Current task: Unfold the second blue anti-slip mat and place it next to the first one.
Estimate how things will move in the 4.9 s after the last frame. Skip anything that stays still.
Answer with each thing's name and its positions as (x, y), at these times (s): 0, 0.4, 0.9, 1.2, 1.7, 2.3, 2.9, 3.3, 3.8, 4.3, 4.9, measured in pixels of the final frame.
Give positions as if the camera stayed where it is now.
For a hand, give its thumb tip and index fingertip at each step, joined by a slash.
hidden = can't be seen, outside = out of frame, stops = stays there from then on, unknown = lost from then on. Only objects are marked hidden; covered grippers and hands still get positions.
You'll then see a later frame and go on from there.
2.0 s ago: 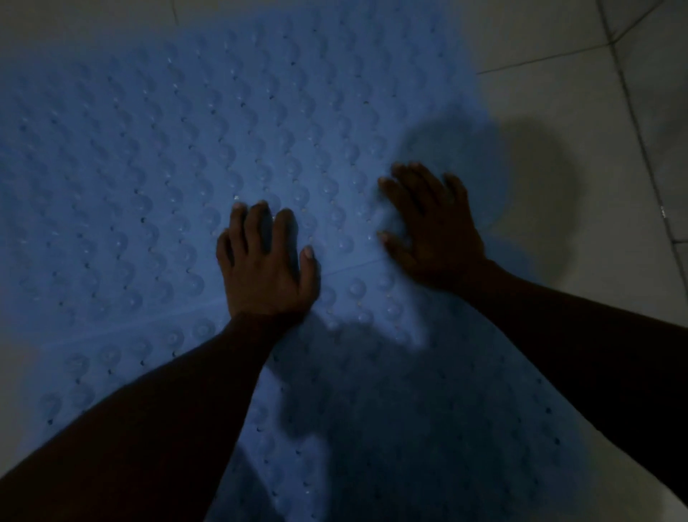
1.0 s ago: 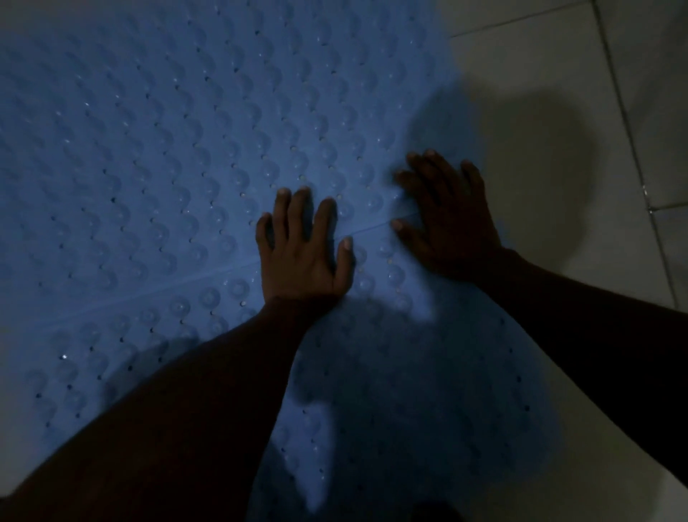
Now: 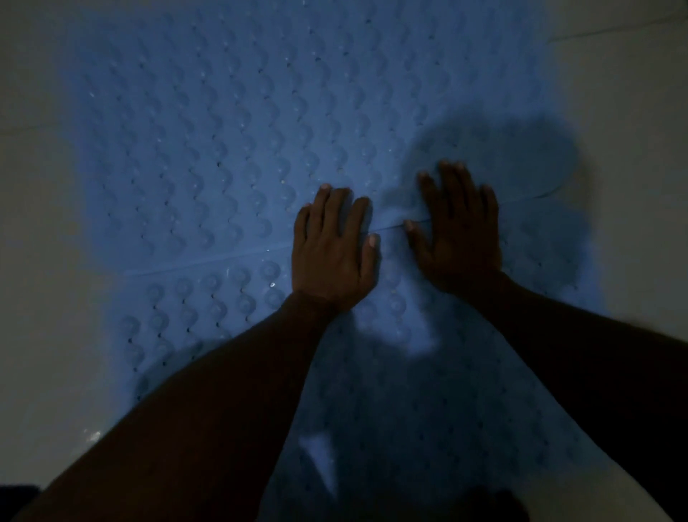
left hand: (369, 231)/(354, 198) (339, 241)/(328, 211) (282, 252)/(269, 222) (271, 251)/(261, 221) (230, 257)/(222, 227) (186, 263)/(173, 236) (174, 288)/(156, 259) (196, 302)/(173, 273) (239, 290)/(217, 261) (306, 259)/(288, 230) (369, 266)/(348, 222)
right hand: (415, 217)/(435, 170) (378, 207)/(397, 164) (358, 214)/(380, 172) (302, 235)/(316, 189) (255, 242)/(265, 197) (227, 252)/(235, 205) (219, 292)/(223, 243) (230, 280)/(231, 232) (281, 274)/(286, 226) (340, 266)/(350, 220) (393, 250)/(400, 206)

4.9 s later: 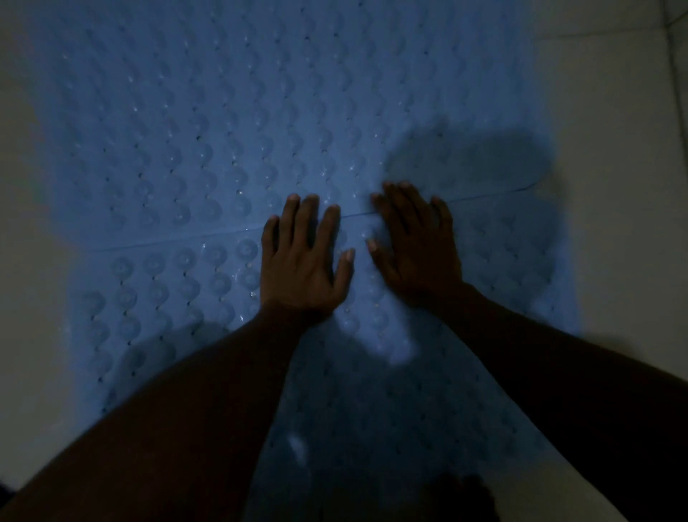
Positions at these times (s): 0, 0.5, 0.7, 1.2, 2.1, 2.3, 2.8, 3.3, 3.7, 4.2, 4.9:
left hand: (350, 249)/(330, 204) (387, 244)/(367, 205) (386, 243)/(366, 205) (423, 243)/(405, 209) (422, 241)/(407, 208) (399, 270)/(385, 235) (371, 275)/(358, 240) (324, 278)/(308, 244) (265, 284)/(249, 253) (214, 287)/(194, 258) (171, 295)/(153, 264)
right hand: (374, 234)/(383, 190) (420, 228)/(436, 182) (455, 218)/(470, 173) (489, 215)/(505, 173) (471, 238)/(491, 193) (470, 237)/(491, 194) (436, 254)/(462, 212) (366, 265)/(386, 221) (357, 260)/(381, 215) (310, 272)/(324, 225) (257, 277)/(269, 229)

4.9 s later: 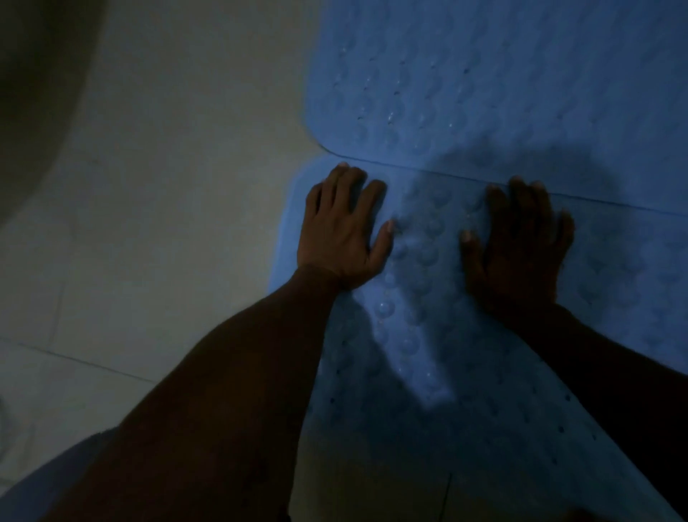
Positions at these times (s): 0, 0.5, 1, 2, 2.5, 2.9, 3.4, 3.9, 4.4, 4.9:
left hand: (387, 218)/(371, 184) (355, 222)/(336, 181) (383, 251)/(368, 203) (406, 271)/(390, 232) (459, 274)/(447, 236) (551, 297)/(528, 252) (628, 312)/(605, 265) (666, 344)/(649, 295) (655, 345)/(637, 297) (618, 338)/(604, 294)
right hand: (472, 230)/(503, 186) (440, 237)/(470, 191) (427, 264)/(457, 217) (530, 281)/(564, 237) (592, 291)/(625, 245) (595, 294)/(626, 250) (671, 308)/outside outside outside (668, 331)/outside

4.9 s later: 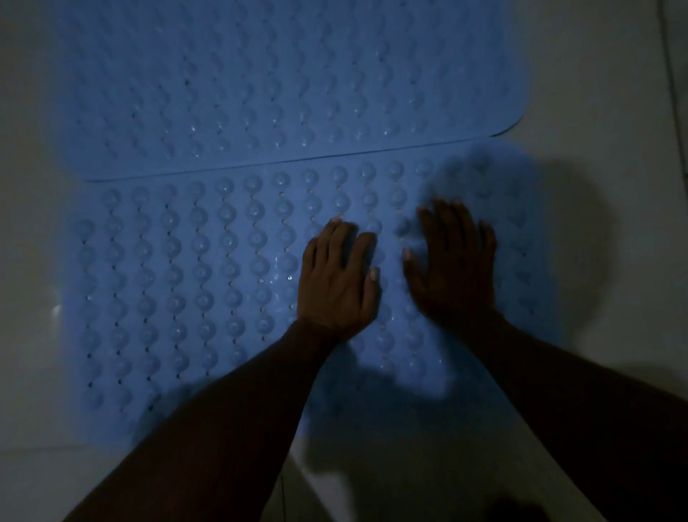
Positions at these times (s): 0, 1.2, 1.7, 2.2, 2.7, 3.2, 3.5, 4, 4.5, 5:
left hand: (372, 265)/(361, 233) (262, 276)/(251, 247) (226, 272)/(213, 243) (178, 275)/(169, 249) (138, 291)/(114, 258) (150, 303)/(134, 268) (166, 308)/(142, 271) (220, 303)/(195, 265) (290, 305)/(255, 257) (328, 296)/(295, 245)
right hand: (414, 247)/(433, 207) (303, 261)/(315, 218) (270, 265)/(285, 221) (259, 266)/(273, 222) (223, 268)/(230, 221) (199, 314)/(201, 265) (236, 298)/(242, 250) (266, 300)/(272, 251) (319, 293)/(339, 244) (371, 290)/(389, 237)

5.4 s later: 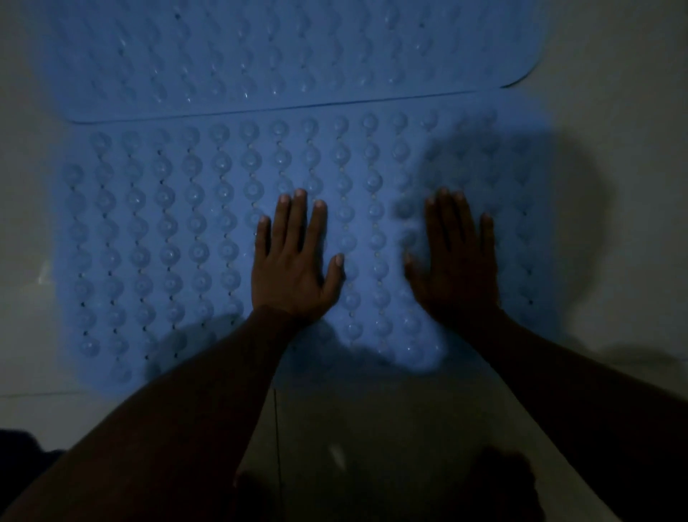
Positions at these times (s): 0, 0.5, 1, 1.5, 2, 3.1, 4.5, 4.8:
left hand: (335, 254)/(312, 203) (380, 256)/(368, 204) (413, 264)/(401, 210) (371, 289)/(367, 240) (326, 284)/(314, 236) (230, 289)/(217, 240) (170, 311)/(147, 268) (173, 312)/(148, 271)
right hand: (417, 250)/(444, 200) (448, 240)/(468, 191) (466, 250)/(487, 201) (465, 261)/(487, 213) (402, 271)/(423, 221) (295, 273)/(311, 223) (198, 298)/(203, 248) (241, 304)/(257, 253)

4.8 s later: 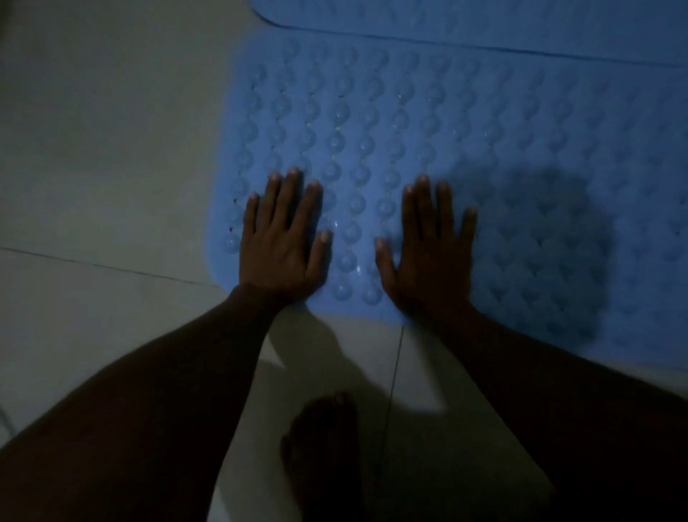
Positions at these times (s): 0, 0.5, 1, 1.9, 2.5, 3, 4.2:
left hand: (321, 229)/(306, 182) (377, 247)/(357, 194) (432, 245)/(417, 190) (521, 277)/(516, 219) (563, 287)/(557, 229) (594, 279)/(596, 222) (574, 241)/(548, 192)
right hand: (385, 239)/(418, 189) (451, 255)/(491, 207) (500, 264)/(540, 217) (562, 271)/(607, 226) (603, 272)/(651, 229) (617, 270)/(669, 229) (616, 223)/(642, 216)

